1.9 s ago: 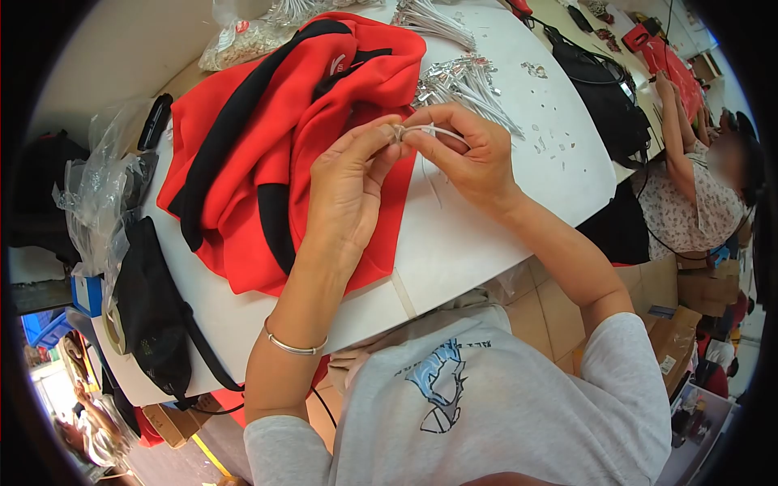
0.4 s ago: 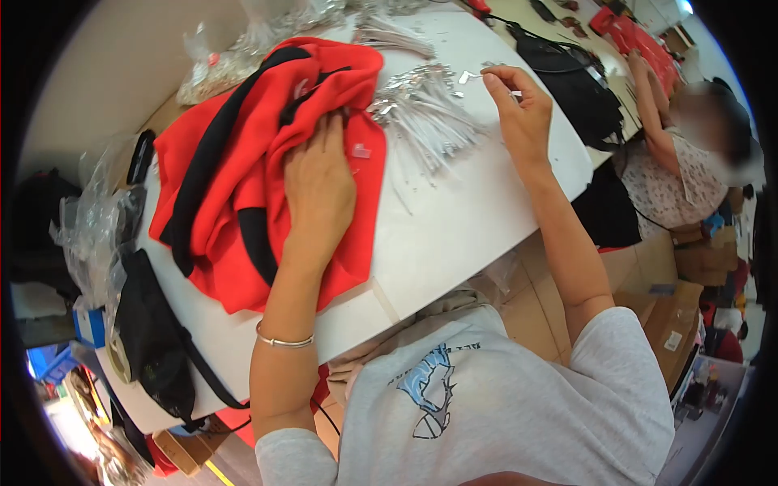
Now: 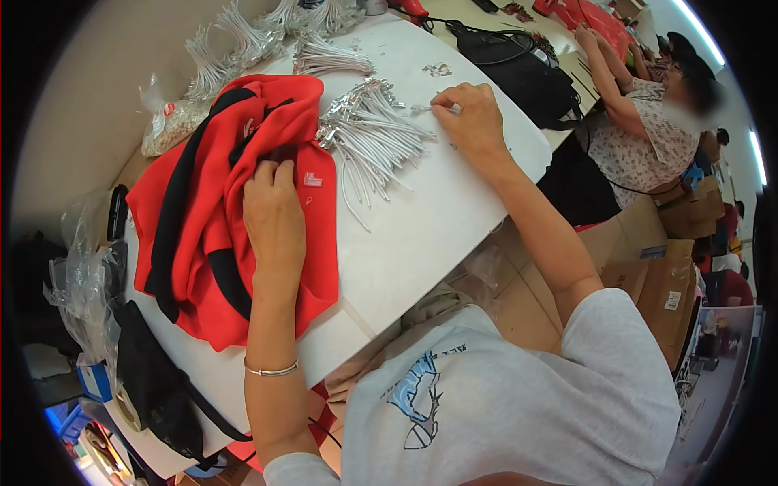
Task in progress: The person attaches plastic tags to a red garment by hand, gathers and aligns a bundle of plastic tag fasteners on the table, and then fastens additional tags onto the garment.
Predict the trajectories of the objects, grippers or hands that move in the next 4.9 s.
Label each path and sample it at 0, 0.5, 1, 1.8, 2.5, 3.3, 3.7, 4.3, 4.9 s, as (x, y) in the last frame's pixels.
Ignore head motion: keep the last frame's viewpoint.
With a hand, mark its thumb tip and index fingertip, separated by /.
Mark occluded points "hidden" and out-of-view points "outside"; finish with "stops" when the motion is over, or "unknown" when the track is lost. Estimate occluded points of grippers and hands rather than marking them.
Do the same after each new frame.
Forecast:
white wire with metal terminal: (452, 109) (453, 108) (432, 119) stops
white wire with metal terminal: hidden hidden hidden (354, 159) (330, 171) (328, 174) (331, 171) (328, 186) (345, 164)
left hand: (289, 183)/(289, 163) (285, 182)/(285, 174) (290, 180)/(289, 168) (306, 179)/(296, 158) (315, 183)/(302, 159) (309, 178)/(308, 167) (302, 171)/(307, 165) (299, 179)/(302, 171) (306, 180)/(312, 169)
right hand: (440, 108)/(440, 103) (440, 108)/(440, 102) (355, 143)/(351, 135) (351, 145)/(348, 144) (335, 173)/(339, 177) (327, 178)/(323, 177) (329, 174)/(328, 168) (334, 179)/(320, 178) (335, 174)/(332, 169)

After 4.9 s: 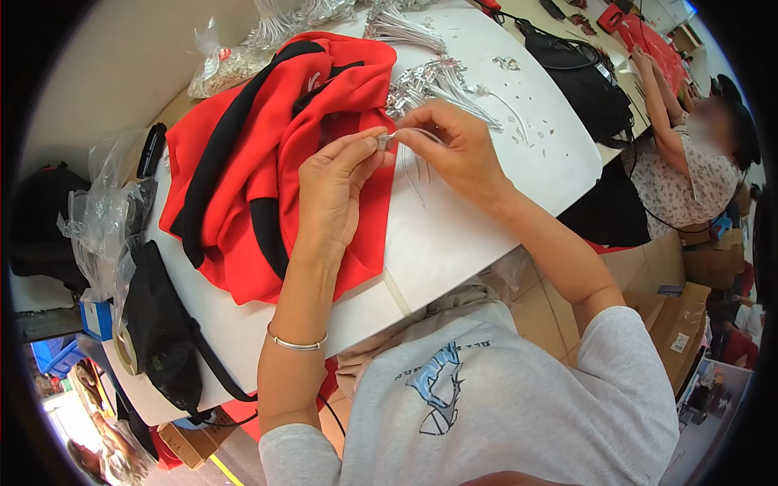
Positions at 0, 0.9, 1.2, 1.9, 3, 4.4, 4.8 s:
white wire with metal terminal: (423, 131) (513, 97) (530, 94) stops
white wire with metal terminal: hidden hidden hidden hidden (411, 136) (424, 150) (429, 147)
clear plastic terminal sleeve: (383, 141) (478, 88) (503, 82) (507, 74) stops
clear plastic terminal sleeve: hidden hidden hidden (356, 144) (378, 137) (368, 134) (367, 143)
left hand: (373, 141)/(379, 132) (321, 146)/(329, 126) (324, 155)/(333, 134) (354, 149)/(355, 141) (367, 141)/(369, 130) (355, 133)/(362, 130) (356, 138)/(363, 135)
right hand: (403, 141)/(401, 135) (496, 90)/(495, 88) (514, 91)/(513, 88) (411, 114)/(416, 108) (395, 136)/(395, 141) (387, 138)/(381, 132) (398, 143)/(399, 140)

